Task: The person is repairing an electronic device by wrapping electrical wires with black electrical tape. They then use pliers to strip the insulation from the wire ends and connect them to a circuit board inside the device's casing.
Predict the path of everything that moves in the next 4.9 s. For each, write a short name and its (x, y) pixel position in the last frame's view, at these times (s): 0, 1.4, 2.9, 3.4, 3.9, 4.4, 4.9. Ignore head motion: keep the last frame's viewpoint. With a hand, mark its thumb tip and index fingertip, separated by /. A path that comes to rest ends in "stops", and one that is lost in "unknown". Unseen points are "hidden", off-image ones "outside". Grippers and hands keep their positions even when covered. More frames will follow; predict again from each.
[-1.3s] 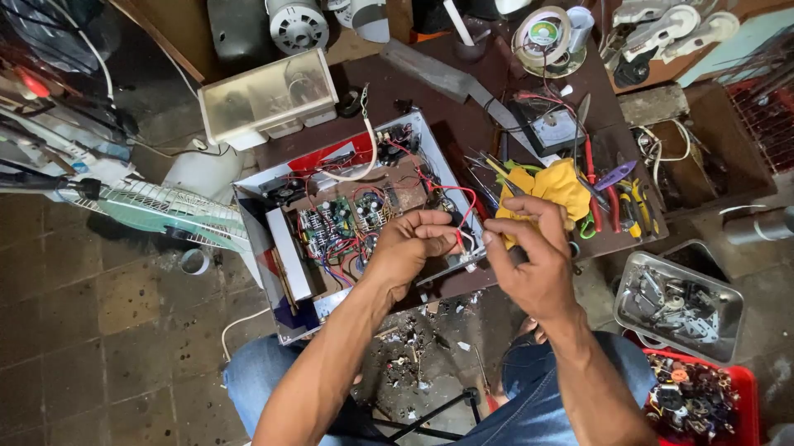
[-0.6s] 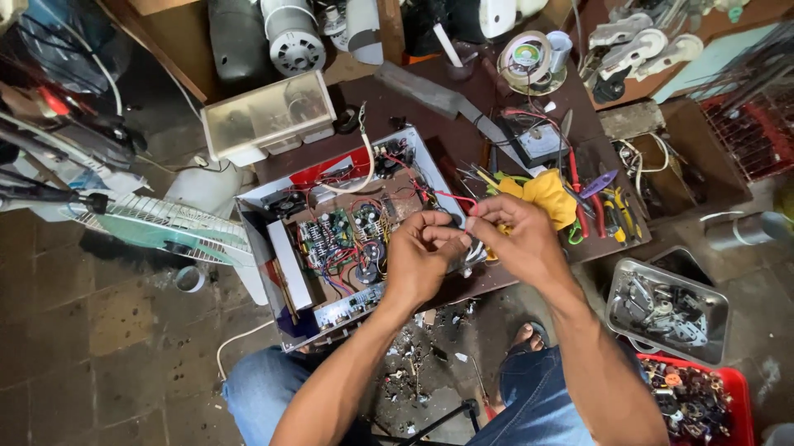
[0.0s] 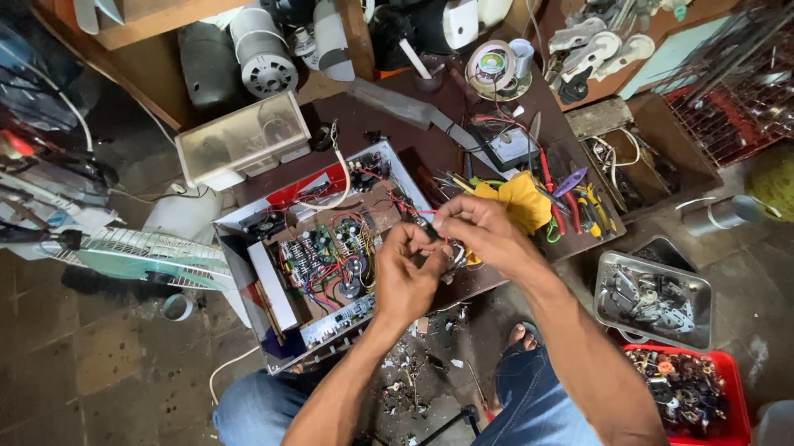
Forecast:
black electrical tape roll: hidden (522, 86) (417, 265) (405, 266) (417, 274) (418, 277) (423, 277)
left hand: (447, 249)/(431, 242) (429, 252)/(425, 236) (413, 287)/(415, 283) (418, 294)/(410, 288) (435, 301)/(428, 291) (432, 299)/(424, 296) (439, 304)/(432, 295)
right hand: (439, 227)/(433, 222) (540, 108)/(518, 88) (417, 291)/(423, 258) (438, 288)/(452, 291) (444, 290)/(456, 307) (446, 302)/(455, 320) (449, 293)/(461, 313)

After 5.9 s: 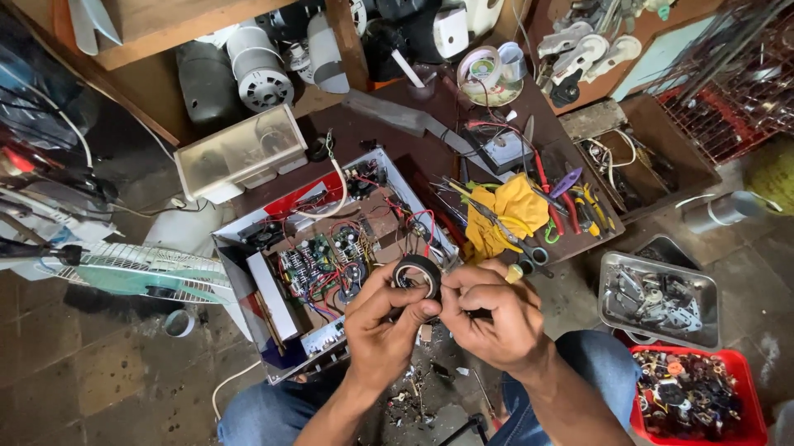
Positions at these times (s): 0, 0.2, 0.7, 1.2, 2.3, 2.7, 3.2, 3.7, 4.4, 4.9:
black electrical tape roll: (417, 278) (420, 278) (393, 262) (359, 251) (400, 260) (412, 266) (412, 270) (402, 274) (404, 277) (420, 318)
slim yellow utility knife: (463, 191) (463, 191) (463, 191) (456, 175) (455, 262) (465, 268) (465, 273) (460, 274) (464, 306) (512, 335)
left hand: (435, 304)/(426, 292) (433, 307)/(430, 290) (404, 284)/(403, 282) (365, 270)/(371, 257) (404, 281)/(412, 274) (417, 287)/(423, 280) (426, 294)/(426, 281) (426, 300)/(418, 284) (420, 298)/(419, 290) (451, 381)/(433, 322)
right hand: (438, 287)/(470, 305) (444, 288)/(470, 306) (486, 198)/(483, 208) (465, 188)/(453, 195) (442, 275)/(434, 261) (440, 275)/(434, 260) (440, 279)/(440, 274) (432, 291)/(436, 252) (439, 310)/(445, 311) (457, 351)/(502, 328)

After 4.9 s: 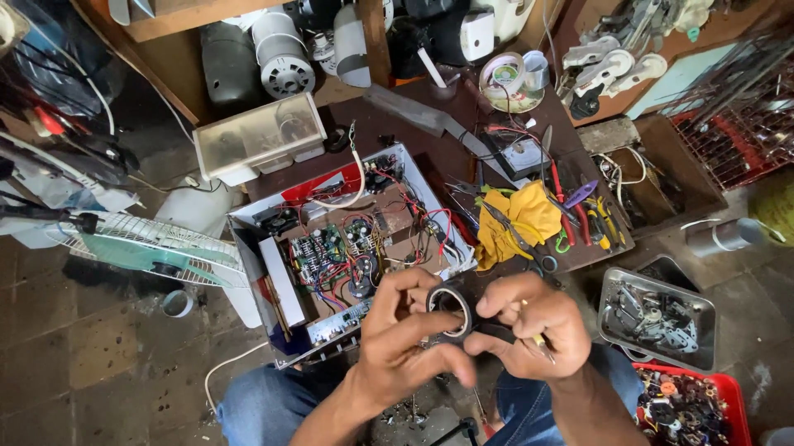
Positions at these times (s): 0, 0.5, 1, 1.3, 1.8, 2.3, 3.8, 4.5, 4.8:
black electrical tape roll: (448, 312) (447, 292) (459, 297) (495, 334) (506, 268) (505, 277) (505, 277) (505, 277) hidden
slim yellow utility knife: (536, 337) (520, 341) (528, 293) (654, 231) (613, 226) (523, 241) (525, 214) stops
strip of black tape: (489, 331) (493, 322) (492, 293) (532, 248) (584, 189) hidden (455, 247) (433, 232) (447, 245)
left hand: (471, 377)/(456, 318) (476, 330)/(459, 307) (482, 314)/(484, 297) (518, 357)/(495, 353) (515, 299)/(511, 273) (469, 254)/(477, 258) (421, 243)/(436, 236) (414, 225)/(420, 225) (438, 254)/(431, 235)
right hand: (474, 350)/(523, 330) (451, 312)/(477, 302) (486, 273)/(495, 272) (624, 205)/(630, 208) (577, 213)/(592, 185) (552, 325)/(500, 238) (460, 269)/(458, 234) (477, 237)/(478, 235) (460, 249)/(462, 249)

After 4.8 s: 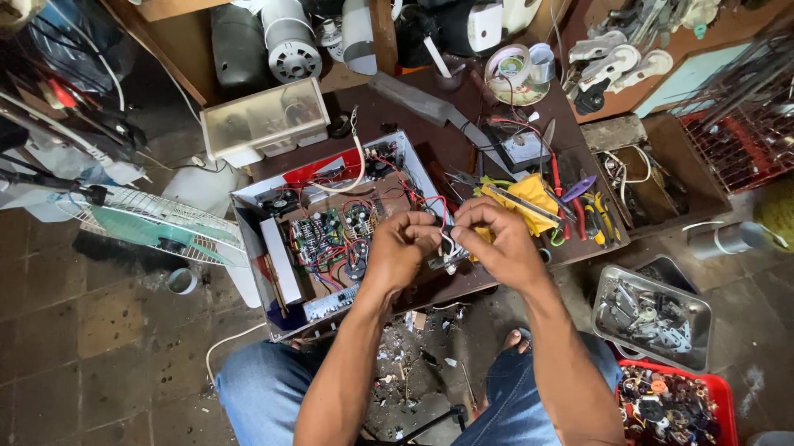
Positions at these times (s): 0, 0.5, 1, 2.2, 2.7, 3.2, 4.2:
red wire with green tip: (442, 201) (451, 200) (452, 198) (439, 201) (438, 203) (438, 203) (428, 219)
left hand: (435, 239)/(429, 220) (444, 241)/(434, 219) (446, 243)/(435, 217) (449, 242)/(440, 235) (439, 241)/(440, 239) (441, 241)/(433, 232) (444, 241)/(439, 232)

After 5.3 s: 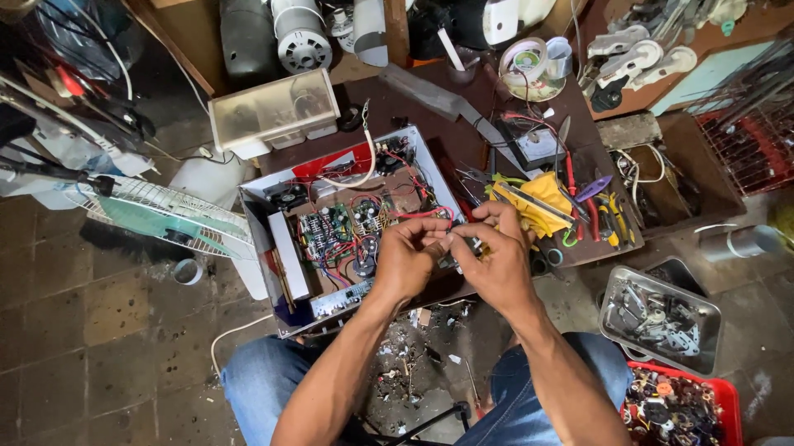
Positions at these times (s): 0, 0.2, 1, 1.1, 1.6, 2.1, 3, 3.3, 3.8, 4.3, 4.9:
red wire with green tip: (439, 209) (449, 211) (443, 211) (440, 212) (433, 208) (451, 194) (433, 230) (432, 229) (425, 221) (422, 217) (440, 224)
left hand: (454, 241)/(449, 223) (453, 241)/(452, 225) (442, 239)/(429, 218) (438, 241)/(428, 222) (443, 239)/(427, 224) (420, 210)/(429, 211) (455, 236)/(438, 229) (455, 239)/(440, 231) (448, 232)/(427, 226) (447, 231)/(424, 226) (441, 239)/(450, 238)
right hand: (452, 237)/(457, 233) (452, 237)/(455, 232) (454, 235)/(460, 235) (453, 236)/(458, 235) (453, 234)/(453, 230) (445, 249)/(456, 230) (466, 227)/(462, 231) (466, 222)/(464, 223) (458, 220)/(462, 214) (456, 235)/(459, 231) (457, 232)/(462, 227)

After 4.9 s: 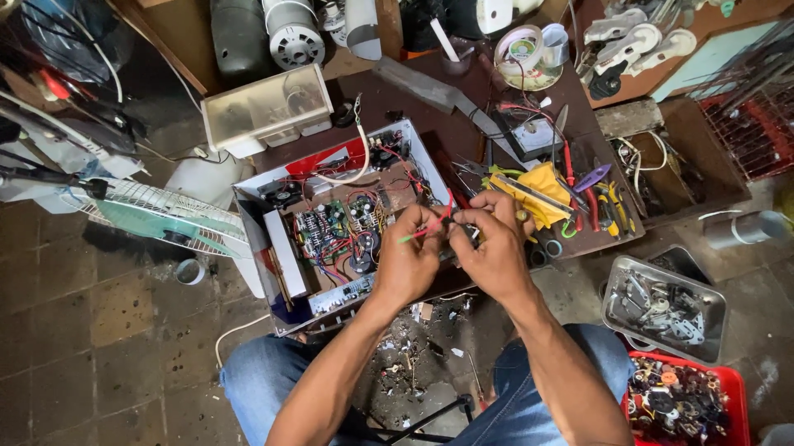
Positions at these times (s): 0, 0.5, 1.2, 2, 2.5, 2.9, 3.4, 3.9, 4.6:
red wire with green tip: (437, 219) (432, 224) (419, 220) (449, 183) (466, 192) (468, 187) (464, 191) (439, 237) (480, 205)
left hand: (438, 235)/(447, 233) (444, 226)/(426, 212) (433, 230)/(419, 225) (435, 220)/(427, 208) (458, 228)/(455, 227) (448, 231)/(449, 237) (455, 227)/(450, 223) (447, 233)/(442, 216) (438, 227)/(450, 218)

